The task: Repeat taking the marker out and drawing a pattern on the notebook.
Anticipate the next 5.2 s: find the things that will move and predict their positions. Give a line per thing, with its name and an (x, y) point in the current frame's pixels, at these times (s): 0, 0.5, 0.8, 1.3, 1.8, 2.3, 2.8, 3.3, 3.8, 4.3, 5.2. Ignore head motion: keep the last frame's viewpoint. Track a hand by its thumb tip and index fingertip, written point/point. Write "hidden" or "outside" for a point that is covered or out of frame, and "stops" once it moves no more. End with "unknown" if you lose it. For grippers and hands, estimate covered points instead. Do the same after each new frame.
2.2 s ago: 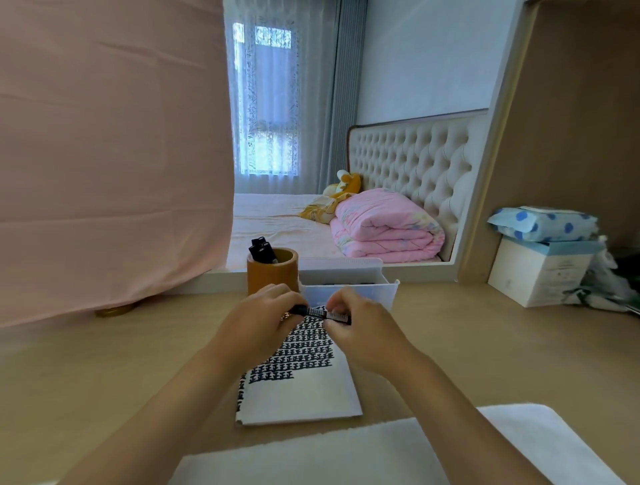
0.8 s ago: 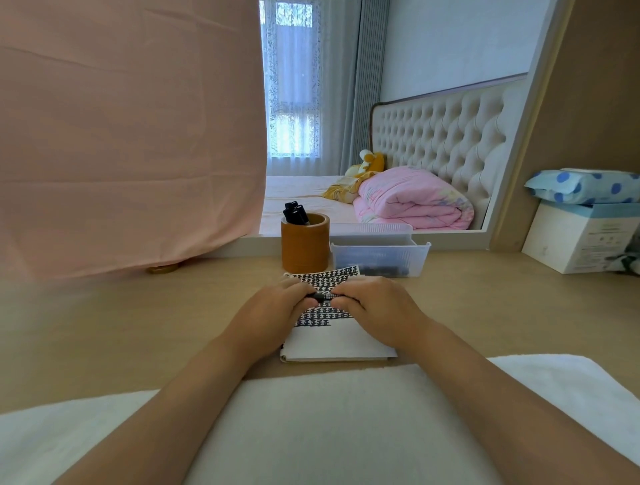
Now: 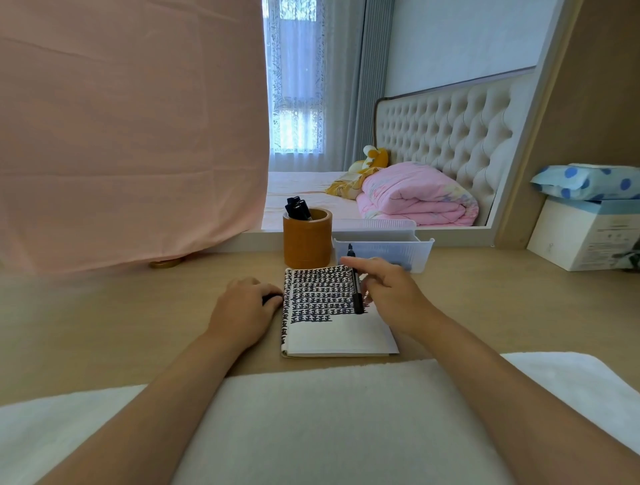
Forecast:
black marker: (355, 280) (367, 290) (369, 292) (368, 298) (371, 300) (371, 301) (379, 291) (366, 277) (341, 282) (332, 292) (323, 292)
black marker cap: (270, 297) (268, 298) (267, 299) (265, 300) (265, 300) (265, 300) (265, 300) (275, 302) (274, 286) (290, 295) (303, 290)
left hand: (279, 290)/(284, 287) (328, 306)/(334, 300) (327, 341)/(331, 323) (323, 344)/(330, 328) (324, 344)/(331, 326) (324, 344)/(331, 326) (323, 341)/(330, 325) (265, 292)/(273, 274) (274, 288)/(278, 282) (292, 299)/(302, 289) (302, 287)/(312, 285)
right hand: (364, 278)/(340, 260) (340, 295)/(338, 290) (339, 302)/(346, 302) (336, 308)/(346, 308) (339, 311)/(348, 311) (335, 311)/(345, 311) (346, 300)/(354, 301) (355, 281)/(337, 268) (344, 291)/(340, 276) (336, 293)/(325, 280) (324, 289)/(316, 286)

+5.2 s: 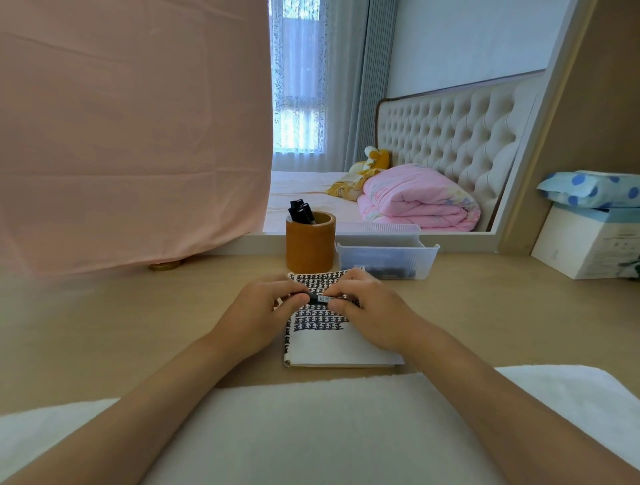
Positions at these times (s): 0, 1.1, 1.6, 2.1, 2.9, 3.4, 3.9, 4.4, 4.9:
black marker: (328, 299) (315, 217) hidden hidden hidden hidden hidden hidden hidden
black marker cap: (308, 298) (313, 203) hidden hidden hidden hidden hidden hidden hidden
black marker: hidden hidden hidden hidden (368, 227) (350, 282) (342, 306) (343, 298) (361, 284)
black marker cap: hidden hidden hidden hidden (344, 223) (324, 283) (323, 305) (324, 299) (269, 302)
left hand: (306, 294)/(316, 292) (300, 207)/(297, 186) (319, 229)/(299, 187) (324, 229)/(300, 189) (334, 225)/(332, 203) (334, 289)/(334, 280) (326, 310)/(328, 300) (325, 298)/(327, 303) (270, 299)/(272, 287)
right hand: (329, 297)/(320, 293) (317, 216)/(316, 224) (357, 244)/(351, 248) (349, 254)/(351, 256) (379, 233)/(376, 226) (359, 287)/(355, 275) (342, 303)/(338, 306) (343, 298)/(339, 294) (371, 288)/(359, 258)

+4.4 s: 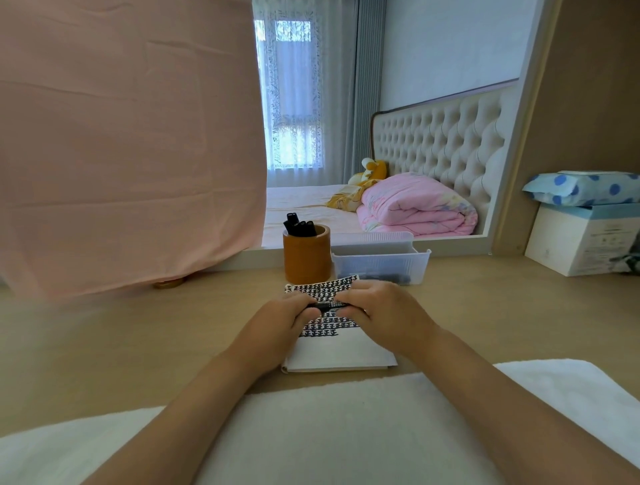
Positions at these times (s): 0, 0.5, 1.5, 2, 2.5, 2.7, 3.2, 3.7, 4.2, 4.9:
black marker: (335, 305) (353, 291) (376, 305) (373, 312) (372, 315) (375, 313) (373, 315) (379, 304) (365, 293) (343, 301)
black marker cap: (316, 307) (267, 313) (270, 318) (270, 318) (270, 318) (270, 318) (270, 318) (270, 318) (273, 315) (297, 304)
left hand: (318, 306)/(321, 311) (268, 310)/(269, 299) (337, 353)/(340, 340) (336, 355)/(339, 341) (337, 355)/(340, 341) (336, 354)/(339, 340) (336, 354)/(338, 341) (332, 341)/(336, 332) (267, 310)/(272, 305) (295, 309)/(300, 297)
right hand: (334, 305)/(331, 302) (362, 294)/(349, 266) (346, 311)/(353, 315) (342, 319)/(349, 321) (341, 324)/(350, 325) (344, 323)/(352, 326) (340, 325)/(348, 327) (347, 308)/(353, 310) (366, 294)/(343, 274) (343, 305)/(337, 292)

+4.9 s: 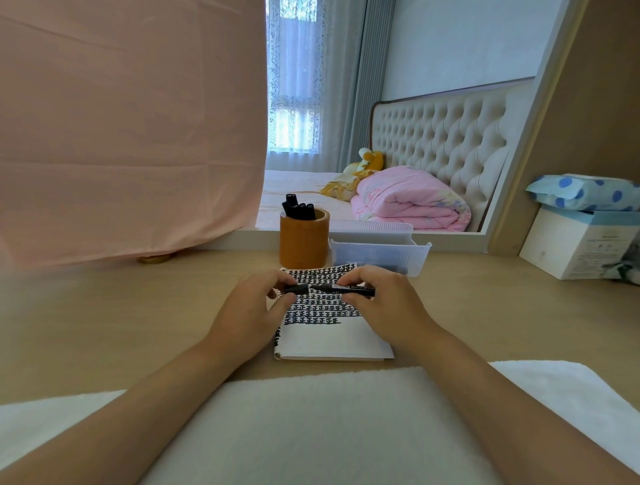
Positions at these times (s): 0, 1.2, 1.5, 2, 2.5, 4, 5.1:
black marker: (342, 289) (335, 289) (345, 234) (325, 183) (312, 215) hidden hidden
black marker cap: (295, 289) (314, 281) (340, 212) (328, 166) hidden hidden hidden
black marker: hidden hidden hidden hidden hidden (357, 232) (342, 294)
black marker cap: hidden hidden hidden hidden hidden (335, 228) (327, 291)
left hand: (292, 294)/(298, 282) (302, 286)/(309, 264) (297, 224)/(285, 201) (316, 212)/(295, 191) (320, 221)/(288, 190) (341, 236)/(348, 222) (333, 300)/(334, 288)
right hand: (342, 293)/(337, 279) (334, 287)/(327, 279) (341, 230)/(340, 226) (322, 185)/(320, 183) (313, 208)/(308, 212) (376, 238)/(377, 228) (343, 293)/(340, 293)

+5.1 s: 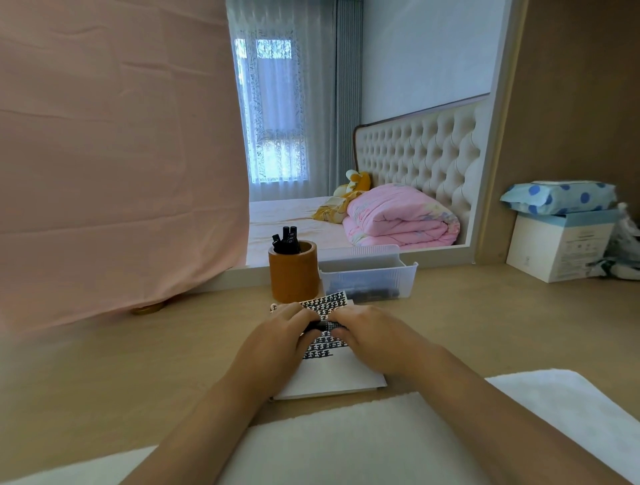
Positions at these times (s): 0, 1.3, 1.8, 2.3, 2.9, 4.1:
black marker: (330, 326) (343, 303) (366, 312) (368, 328) (366, 331) (370, 328)
black marker cap: (313, 326) (258, 333) stops
left hand: (320, 333)/(321, 321) (266, 325)/(266, 323) (294, 326)/(300, 314) (330, 378)/(334, 358) stops
right hand: (330, 325)/(328, 324) (348, 312)/(331, 305) (344, 309)/(336, 306) (338, 339)/(346, 339) stops

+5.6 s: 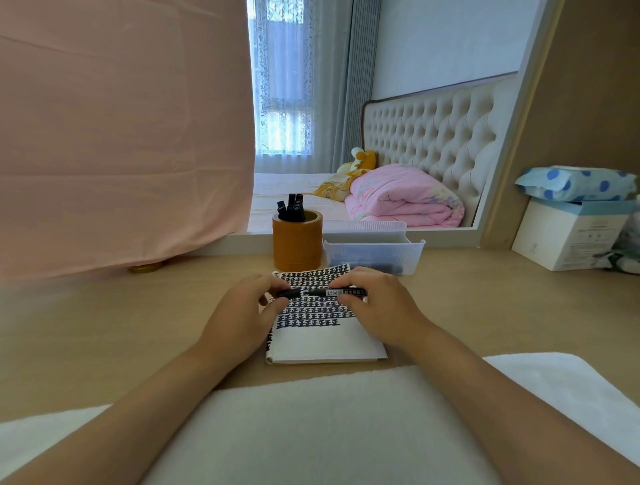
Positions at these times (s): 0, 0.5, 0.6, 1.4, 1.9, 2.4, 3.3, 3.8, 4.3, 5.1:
black marker: (336, 292) (323, 299) (322, 300) (319, 297) (342, 211) (310, 202) hidden hidden hidden hidden
black marker cap: (287, 294) (297, 301) (297, 303) (299, 297) (340, 183) (308, 185) hidden hidden hidden hidden
black marker: hidden hidden hidden hidden hidden hidden (365, 251) (356, 231) (349, 224) (315, 290)
left hand: (286, 297)/(293, 287) (296, 301)/(302, 294) (297, 302)/(301, 298) (302, 298)/(307, 288) (288, 208)/(271, 196) (304, 209)/(286, 180) (313, 225)/(307, 193) (317, 226)/(308, 190) (330, 222)/(335, 204) (305, 296)/(311, 280)
right hand: (337, 293)/(327, 279) (325, 299)/(315, 282) (325, 300)/(314, 287) (323, 293)/(311, 282) (341, 202)/(337, 200) (307, 203)/(309, 208) (363, 243)/(353, 245) (346, 229)/(345, 227) (365, 233)/(363, 225) (318, 286)/(313, 285)

